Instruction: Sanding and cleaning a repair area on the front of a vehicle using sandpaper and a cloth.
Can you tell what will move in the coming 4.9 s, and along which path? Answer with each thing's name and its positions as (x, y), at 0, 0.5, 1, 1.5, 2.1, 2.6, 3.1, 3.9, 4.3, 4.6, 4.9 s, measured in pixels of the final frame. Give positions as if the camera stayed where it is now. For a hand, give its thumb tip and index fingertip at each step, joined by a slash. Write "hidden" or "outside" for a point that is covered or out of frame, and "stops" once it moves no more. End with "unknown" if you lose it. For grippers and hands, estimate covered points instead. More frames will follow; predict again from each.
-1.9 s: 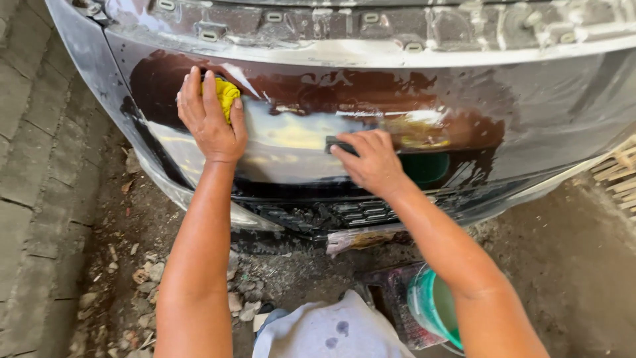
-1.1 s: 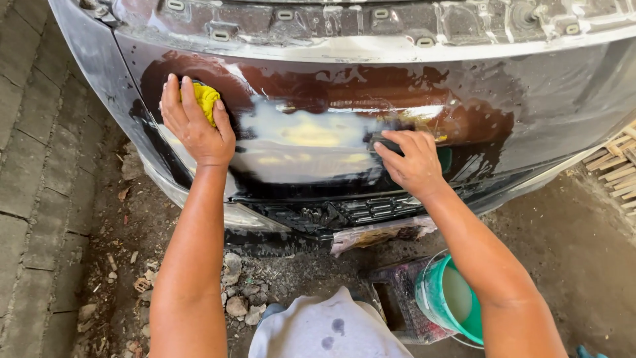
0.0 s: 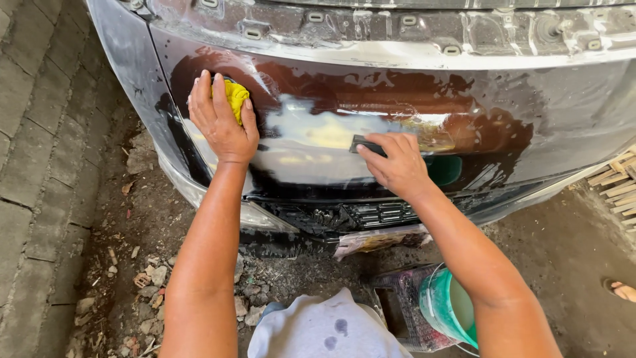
dark sandpaper block: (366, 145) (341, 143) (316, 141) (297, 137) (327, 141) (322, 141) (359, 145) (392, 148) (371, 147) (396, 149) (308, 142)
right hand: (371, 161)/(359, 150) (345, 158)/(333, 147) (322, 159)/(308, 146) (302, 149)/(289, 139) (331, 156)/(318, 145) (326, 157)/(315, 146) (359, 157)/(350, 147) (391, 161)/(384, 151) (374, 162)/(366, 149) (394, 161)/(389, 151) (308, 152)/(296, 144)

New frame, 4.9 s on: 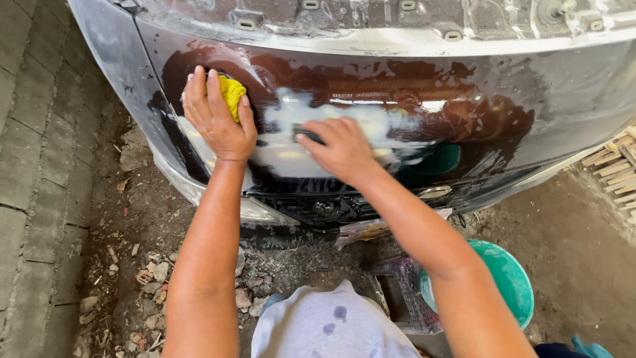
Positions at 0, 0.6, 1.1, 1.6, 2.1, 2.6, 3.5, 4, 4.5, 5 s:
yellow and grey cloth: (227, 95) (343, 126) (359, 155) (277, 139) (310, 135) (458, 154) (507, 226) (506, 233) (505, 240) (504, 246)
dark sandpaper block: (308, 134) (435, 128) (393, 159) (337, 155) (357, 166) (440, 216) (522, 240) (505, 231) (491, 230) (490, 231)
left hand: (244, 96)/(210, 72) (355, 137)/(352, 106) (357, 169)/(376, 155) (284, 150)/(284, 124) (315, 149)/(317, 120) (446, 176)/(466, 162) (513, 219)/(510, 220) (508, 230)/(504, 232) (494, 228)/(493, 232) (490, 231)/(486, 234)
right hand: (309, 144)/(297, 137) (427, 138)/(438, 126) (389, 173)/(409, 143) (333, 161)/(376, 115) (354, 178)/(364, 146) (452, 219)/(450, 208) (532, 241)/(530, 239) (515, 236)/(512, 235) (456, 255)/(460, 252) (527, 247)/(522, 242)

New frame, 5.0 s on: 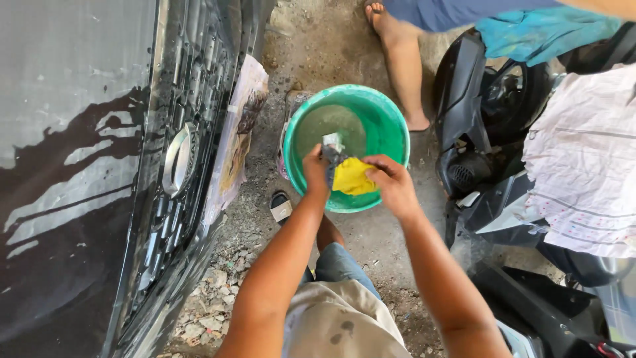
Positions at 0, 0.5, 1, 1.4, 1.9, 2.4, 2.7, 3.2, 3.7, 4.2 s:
yellow and grey cloth: (350, 174) (367, 151) (335, 128) (337, 128) (346, 168) (273, 231) outside outside outside outside
dark sandpaper block: (332, 145) (337, 154) (308, 156) (305, 154) (326, 163) (226, 217) outside outside outside outside
left hand: (331, 148)/(331, 152) (342, 154)/(339, 156) (309, 155)/(308, 166) (306, 154)/(304, 167) (336, 158)/(338, 160) (231, 217)/(234, 210) outside outside outside outside
right hand: (364, 177)/(358, 168) (383, 136)/(375, 136) (343, 127)/(344, 113) (332, 152)/(328, 139) (362, 164)/(357, 149) (272, 222)/(272, 196) outside outside outside outside

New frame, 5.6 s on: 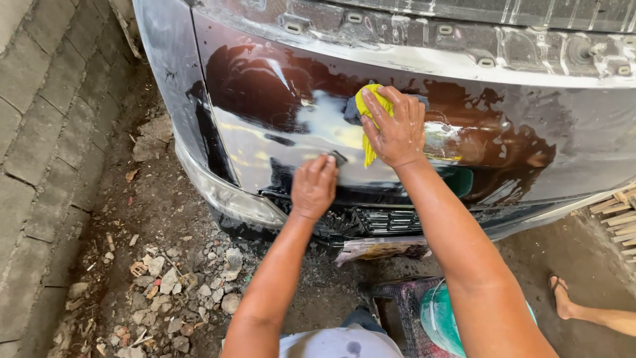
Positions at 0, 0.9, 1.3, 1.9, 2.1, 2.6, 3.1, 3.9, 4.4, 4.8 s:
yellow and grey cloth: (376, 109) (358, 100) (360, 104) (298, 101) (236, 88) (322, 84) (318, 85) (348, 92) (408, 92) (407, 92)
dark sandpaper block: (335, 160) (324, 162) (254, 146) (271, 153) (263, 163) (229, 131) (229, 136) (268, 148) (282, 152) (347, 172)
left hand: (336, 168)/(332, 156) (319, 172)/(319, 162) (267, 151)/(252, 141) (279, 161)/(267, 149) (271, 168)/(257, 157) (239, 135)/(222, 125) (241, 140)/(226, 129) (275, 159)/(265, 148) (290, 157)/(283, 148) (340, 182)/(346, 168)
right hand: (366, 118)/(365, 92) (346, 112)/(343, 85) (348, 113)/(347, 86) (293, 113)/(279, 90) (231, 96)/(213, 81) (308, 100)/(306, 73) (310, 97)/(306, 67) (340, 112)/(332, 84) (395, 103)/(400, 75) (396, 100)/(402, 73)

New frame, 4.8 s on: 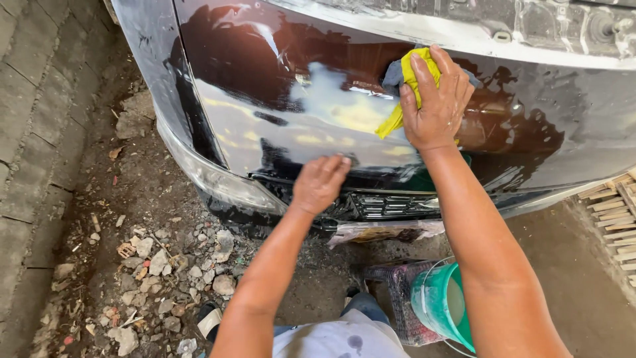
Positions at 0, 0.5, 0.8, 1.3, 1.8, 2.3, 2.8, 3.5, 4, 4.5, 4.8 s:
yellow and grey cloth: (417, 78) (418, 80) (418, 81) (417, 83) (418, 84) (418, 84) (421, 87) (422, 88) (396, 101) (362, 103) (360, 104)
dark sandpaper block: (346, 161) (344, 169) (285, 152) (271, 149) (271, 139) (260, 128) (289, 133) (294, 142) (304, 144) (279, 133) (311, 150)
left hand: (337, 171)/(345, 158) (336, 180)/(343, 167) (297, 157)/(295, 161) (284, 152)/(277, 153) (282, 147)/(267, 137) (271, 136)/(254, 123) (301, 144)/(291, 130) (301, 152)/(294, 138) (305, 156)/(302, 143) (288, 141)/(280, 130) (306, 155)/(298, 144)
right hand: (405, 86)/(414, 56) (404, 88)/(414, 58) (404, 89)/(414, 61) (404, 90)/(414, 62) (404, 91)/(416, 62) (408, 93)/(418, 63) (409, 93)/(420, 68) (411, 97)/(424, 72) (383, 112)/(402, 81) (351, 117)/(345, 94) (352, 116)/(346, 93)

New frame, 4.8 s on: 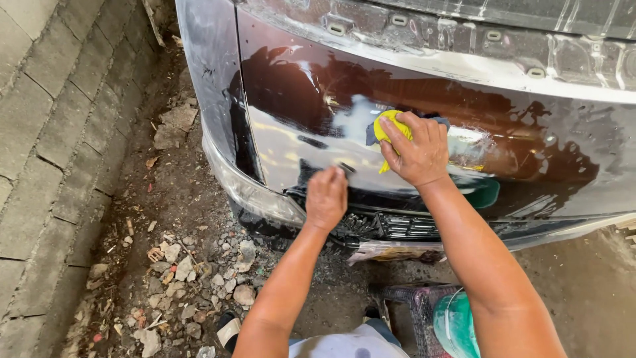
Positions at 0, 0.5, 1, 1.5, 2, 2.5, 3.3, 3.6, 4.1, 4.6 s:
dark sandpaper block: (342, 171) (347, 170) (295, 176) (272, 179) (270, 183) (266, 183) (304, 171) (280, 179) (293, 170) (306, 158)
left hand: (336, 176)/(330, 165) (347, 179)/(345, 168) (299, 181)/(287, 172) (284, 182)/(271, 176) (279, 186)/(266, 181) (282, 185)/(269, 178) (313, 174)/(297, 164) (289, 183)/(273, 177) (295, 172)/(281, 165) (301, 166)/(287, 154)

